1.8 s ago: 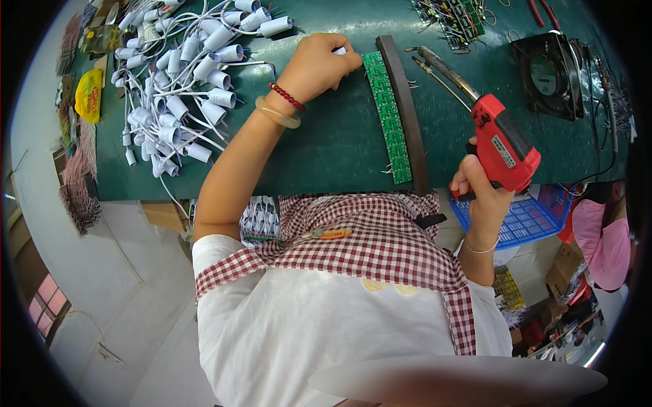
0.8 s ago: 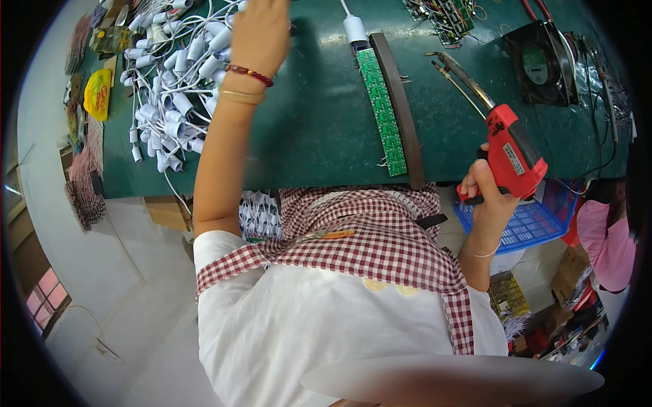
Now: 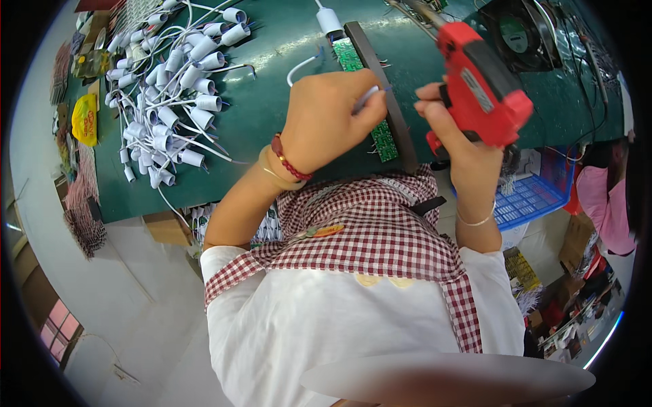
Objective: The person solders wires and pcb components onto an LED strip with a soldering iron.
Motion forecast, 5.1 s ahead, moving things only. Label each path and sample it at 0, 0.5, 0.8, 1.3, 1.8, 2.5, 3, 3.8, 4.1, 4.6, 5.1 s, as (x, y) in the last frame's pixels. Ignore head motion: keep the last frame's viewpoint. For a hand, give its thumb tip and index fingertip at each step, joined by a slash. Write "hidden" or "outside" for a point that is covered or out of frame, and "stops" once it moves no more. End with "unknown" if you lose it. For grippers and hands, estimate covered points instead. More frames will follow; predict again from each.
red soldering gun: (471, 69) (466, 73) (461, 69) (464, 70) (467, 91) (439, 101) (437, 102) (437, 110) (451, 105) (458, 107) (474, 111)
white lamp socket with cable: (367, 98) (382, 127) (381, 121) (380, 122) (313, 54) (322, 58) (323, 55) (324, 53) (322, 52) (321, 52) (313, 58)
left hand: (377, 96)/(372, 92) (404, 127)/(397, 122) (400, 115)/(393, 112) (399, 108)/(391, 107) (326, 52)/(320, 54) (334, 58)/(328, 60) (340, 59)/(334, 61) (341, 57)/(332, 61) (341, 56)/(331, 63) (339, 57)/(329, 63) (327, 60)/(316, 55)
right hand: (434, 109)/(442, 80) (417, 116)/(429, 93) (415, 108)/(421, 99) (413, 112)/(419, 102) (438, 126)/(450, 123) (420, 134)/(432, 123) (421, 134)/(432, 123) (419, 141)/(431, 134) (430, 136)/(441, 125) (433, 136)/(442, 131) (448, 137)/(454, 121)

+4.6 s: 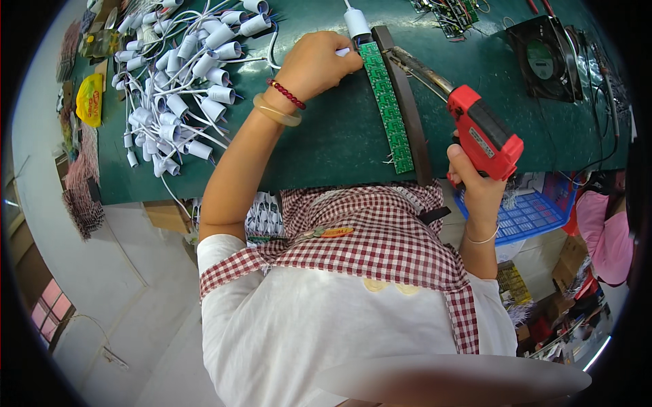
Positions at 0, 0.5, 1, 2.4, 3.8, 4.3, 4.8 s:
red soldering gun: (475, 122) (490, 128) (502, 135) (468, 101) (465, 137) (455, 130) (458, 132)
white lamp socket with cable: (342, 52) (333, 57) (372, 42) (377, 44) stops
white lamp socket with cable: (255, 24) (255, 24) (255, 24) (393, 132) (340, 66) stops
left hand: (360, 58)/(349, 63) (348, 60)/(335, 54) (357, 38)/(390, 30) (412, 128)/(407, 125) (352, 67)/(346, 70) (355, 71)/(349, 75) (356, 72)/(350, 76)
right hand: (447, 149)/(457, 144) (462, 151)/(469, 136) (474, 155)/(481, 139) (420, 142)/(432, 122) (440, 164)/(451, 153) (431, 159)/(441, 150) (435, 158)/(445, 149)

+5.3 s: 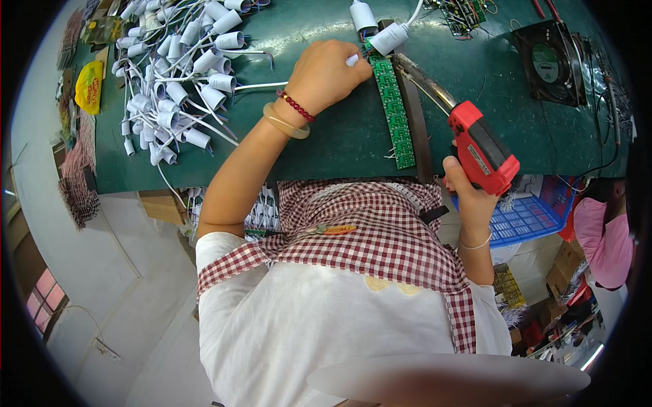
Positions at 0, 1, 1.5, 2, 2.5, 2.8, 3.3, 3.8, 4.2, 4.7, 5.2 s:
red soldering gun: (475, 137) (481, 140) (497, 141) (508, 149) (518, 153) (507, 144) (479, 153) (467, 153) (461, 154) (462, 157) (484, 159)
white lamp socket with cable: (352, 60) (349, 58) (343, 43) (349, 46) stops
white lamp socket with cable: outside outside outside (296, 25) (331, 57) (351, 77) (358, 81) (356, 83) (358, 81) stops
left hand: (362, 65)/(350, 71) (358, 63)/(346, 69) (341, 58)/(361, 47) outside outside (368, 75)/(359, 71) (368, 80)/(360, 78) (367, 82)/(362, 77) (365, 79)/(356, 80) stops
right hand: (444, 161)/(455, 148) (453, 162)/(465, 144) (467, 159)/(477, 141) (475, 161)/(487, 145) (483, 163)/(493, 149) (471, 159)/(482, 142) (451, 172)/(463, 154) (439, 176)/(449, 161) (434, 176)/(442, 162) (434, 178)/(442, 167) (454, 175)/(464, 156)

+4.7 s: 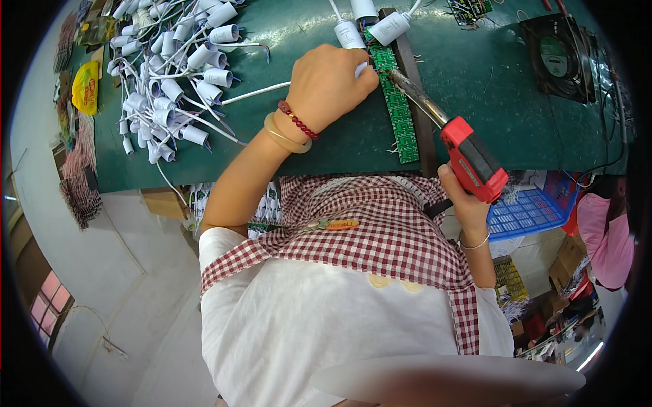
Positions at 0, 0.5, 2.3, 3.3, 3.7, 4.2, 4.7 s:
red soldering gun: (468, 150) (490, 152) (514, 144) (538, 141) (547, 138) (552, 139) (526, 134)
white lamp socket with cable: (361, 69) (361, 69) (364, 43) stops
white lamp socket with cable: (195, 135) (195, 135) (195, 135) (195, 135) (169, 142) (140, 150) (370, 107)
left hand: (369, 69)/(357, 70) (368, 69)/(356, 70) (263, 289)/(310, 268) (207, 147)/(190, 120) (209, 108)/(207, 90) (147, 152)/(149, 140) (385, 108)/(381, 93)
right hand: (439, 170)/(447, 160) (460, 167)/(470, 149) (473, 157)/(486, 140) (502, 149)/(511, 132) (512, 145)/(521, 126) (517, 145)/(522, 126) (483, 151)/(495, 125)

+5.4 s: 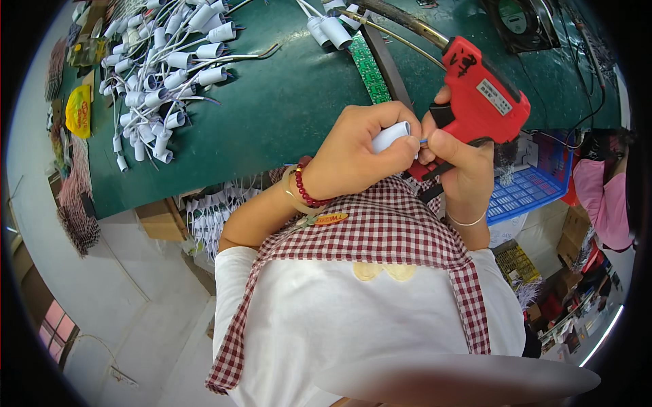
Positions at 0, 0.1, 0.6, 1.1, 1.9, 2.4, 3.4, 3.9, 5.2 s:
red soldering gun: (475, 83) (470, 82) (462, 117) (453, 127) (448, 134) (458, 133) (477, 132) (489, 135) (497, 117)
white lamp socket with cable: (391, 137) (386, 130) (332, 67) (335, 72) (335, 70) (334, 68) (327, 76) (360, 43) (360, 41)
left hand: (415, 142)/(415, 145) (409, 135)/(407, 134) (347, 68)/(342, 74) (346, 66)/(337, 73) (345, 66)/(335, 73) (345, 66)/(334, 75) (330, 85)/(319, 70) (334, 32)/(367, 7) (237, 53)/(222, 49)
right hand: (433, 136)/(439, 96) (430, 126)/(435, 92) (440, 146)/(446, 127) (429, 155)/(436, 141) (425, 158)/(431, 146) (432, 158)/(439, 140) (450, 151)/(455, 133) (460, 150)/(465, 134) (463, 132)/(469, 115)

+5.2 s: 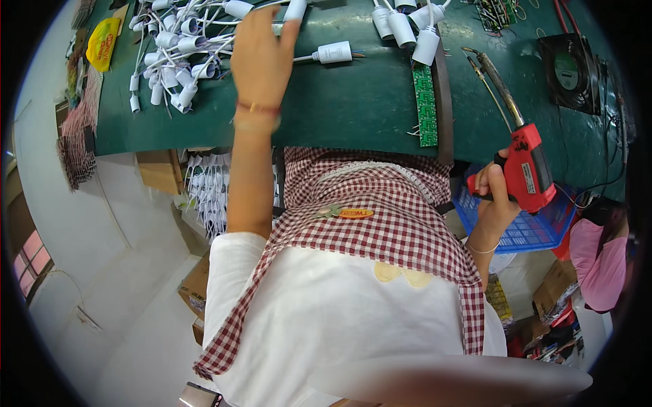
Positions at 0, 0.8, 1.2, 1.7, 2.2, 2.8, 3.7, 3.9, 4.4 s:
red soldering gun: (527, 160) (532, 171) (532, 172) (501, 174) (491, 174) (477, 169) (474, 174) (473, 174) (486, 175)
white lamp socket with cable: (294, 11) (385, 91) (387, 79) (384, 81) (383, 80) (387, 78) stops
white lamp socket with cable: hidden (423, 90) (401, 114) stops
left hand: (292, 19)/(277, 11) (398, 95)/(385, 90) (397, 84)/(395, 71) (399, 83)/(389, 79) stops
right hand: (492, 164)/(501, 149) (499, 173)/(507, 158) (497, 174)/(507, 159) (466, 186)/(478, 168) (463, 187)/(471, 170) (448, 185)/(457, 168) (444, 188)/(451, 179) (444, 189)/(451, 179) (452, 189)/(467, 171)

